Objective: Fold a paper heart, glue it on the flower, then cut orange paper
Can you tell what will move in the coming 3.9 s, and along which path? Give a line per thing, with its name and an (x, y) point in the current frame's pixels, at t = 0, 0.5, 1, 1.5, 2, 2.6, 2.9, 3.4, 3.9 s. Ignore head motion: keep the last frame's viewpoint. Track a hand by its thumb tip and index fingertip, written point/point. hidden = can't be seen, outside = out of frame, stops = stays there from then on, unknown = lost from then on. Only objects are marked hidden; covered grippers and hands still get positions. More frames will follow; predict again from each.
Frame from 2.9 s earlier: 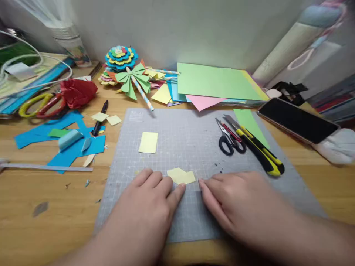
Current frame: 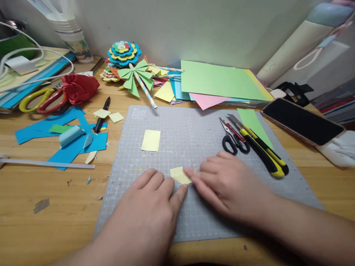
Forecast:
yellow folded paper heart: (182, 176) (184, 176) (185, 176) (184, 176) (188, 174) (192, 182) (187, 178) (181, 177) (181, 179)
left hand: (173, 209)/(183, 192) (174, 210)/(186, 189) (176, 201)/(186, 194) (177, 181)/(175, 178) (179, 183)/(175, 186) (184, 185)/(195, 194) (186, 188)/(185, 195) (181, 189)/(179, 197) (177, 188)/(172, 200)
right hand: (197, 179)/(191, 177) (196, 199)/(189, 189) (207, 184)/(215, 200) (196, 185)/(193, 181) (195, 181)/(190, 174) (196, 184)/(190, 162) (198, 180)/(187, 171) (199, 192)/(186, 193) (198, 196)/(184, 199)

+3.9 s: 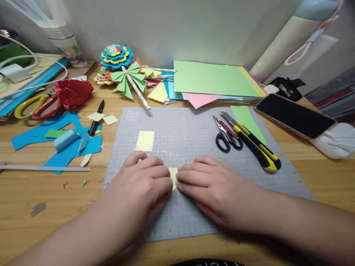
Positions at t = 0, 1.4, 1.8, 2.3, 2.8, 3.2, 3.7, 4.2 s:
left hand: (169, 187)/(164, 199) (169, 175)/(166, 179) (166, 175)/(162, 179) (165, 174)/(162, 179) (169, 173)/(162, 174) (170, 173)/(161, 174) (174, 178)/(165, 169) (177, 182)/(168, 184)
right hand: (190, 194)/(176, 197) (193, 198)/(174, 189) (193, 198)/(173, 187) (193, 200)/(174, 189) (186, 199)/(170, 189) (186, 198)/(172, 189) (183, 177)/(178, 166) (182, 176)/(180, 175)

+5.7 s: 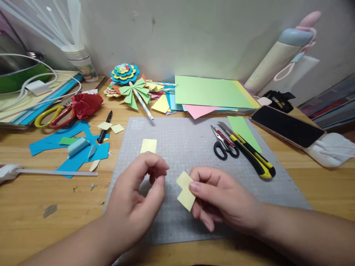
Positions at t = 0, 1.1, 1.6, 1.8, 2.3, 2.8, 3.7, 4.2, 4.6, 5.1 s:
yellow folded paper heart: (186, 191) (188, 195) (189, 195) (188, 195) (189, 196) (189, 196) (188, 195) (186, 202) (186, 188) (190, 181)
left hand: (164, 177)/(172, 172) (187, 188)/(184, 191) (187, 188)/(183, 193) (188, 189)/(182, 192) (186, 189)/(184, 193) (187, 188)/(184, 193) (182, 180)/(180, 194) (183, 189)/(175, 205) (193, 192)/(183, 199) (182, 181)/(181, 193)
right hand: (188, 184)/(195, 198) (187, 190)/(195, 207) (187, 190)/(197, 206) (185, 189)/(197, 207) (187, 190)/(196, 206) (188, 191)/(198, 208) (186, 190)/(195, 207) (185, 197)/(196, 215) (185, 188)/(195, 204) (187, 183)/(195, 198)

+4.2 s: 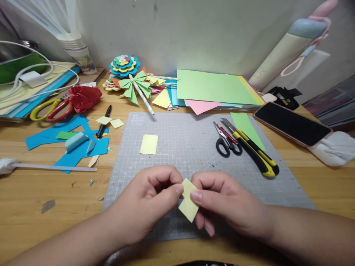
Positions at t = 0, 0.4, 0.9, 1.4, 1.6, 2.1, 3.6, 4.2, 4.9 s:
yellow folded paper heart: (189, 199) (189, 186) (192, 178) (192, 184) (192, 183) (192, 183) (191, 183) (188, 182) (193, 175)
left hand: (186, 187)/(177, 202) (196, 189)/(186, 196) (185, 178)/(183, 190) (190, 190)/(182, 194) (187, 181)/(181, 195) (188, 185)/(182, 196) (185, 185)/(181, 189) (183, 180)/(178, 192) (185, 177)/(181, 182)
right hand: (188, 195)/(199, 213) (188, 185)/(197, 202) (190, 180)/(197, 196) (188, 188)/(200, 203) (190, 185)/(200, 201) (190, 186)/(202, 204) (194, 166)/(190, 199) (186, 186)/(192, 202) (189, 179)/(191, 194)

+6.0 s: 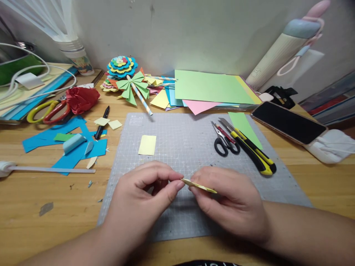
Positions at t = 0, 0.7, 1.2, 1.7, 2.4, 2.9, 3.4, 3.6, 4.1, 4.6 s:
yellow folded paper heart: (199, 186) (216, 232) (209, 245) (214, 237) (204, 229) (203, 232) (198, 226) (194, 200) (187, 190) (188, 183)
left hand: (181, 181)/(182, 183) (187, 212)/(200, 213) unknown
right hand: (195, 192)/(193, 205) (214, 216)/(198, 224) (208, 231)/(200, 238) (216, 225)/(202, 222) (212, 213)/(194, 211) (218, 220)/(195, 210) (214, 215)/(191, 209) (206, 190)/(189, 182) (186, 192)/(191, 195) (183, 193)/(187, 188)

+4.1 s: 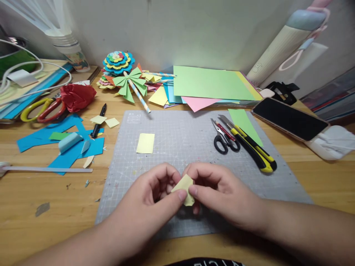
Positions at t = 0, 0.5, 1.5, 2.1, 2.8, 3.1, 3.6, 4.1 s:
yellow folded paper heart: (185, 189) (186, 182) (190, 173) (193, 184) (193, 194) (195, 176) (196, 181) (197, 181)
left hand: (194, 188)/(183, 191) (189, 183)/(177, 193) (179, 173)/(180, 181) (185, 181)/(177, 188) (183, 187)/(177, 193) (183, 178)/(185, 182) (188, 187)/(182, 188) (186, 184)/(184, 188)
right hand: (184, 191)/(190, 194) (181, 193)/(185, 187) (184, 176)/(191, 186) (186, 189)/(202, 198) (189, 200)/(208, 210) (188, 181)/(200, 191) (184, 190)/(202, 197) (187, 187)/(203, 197)

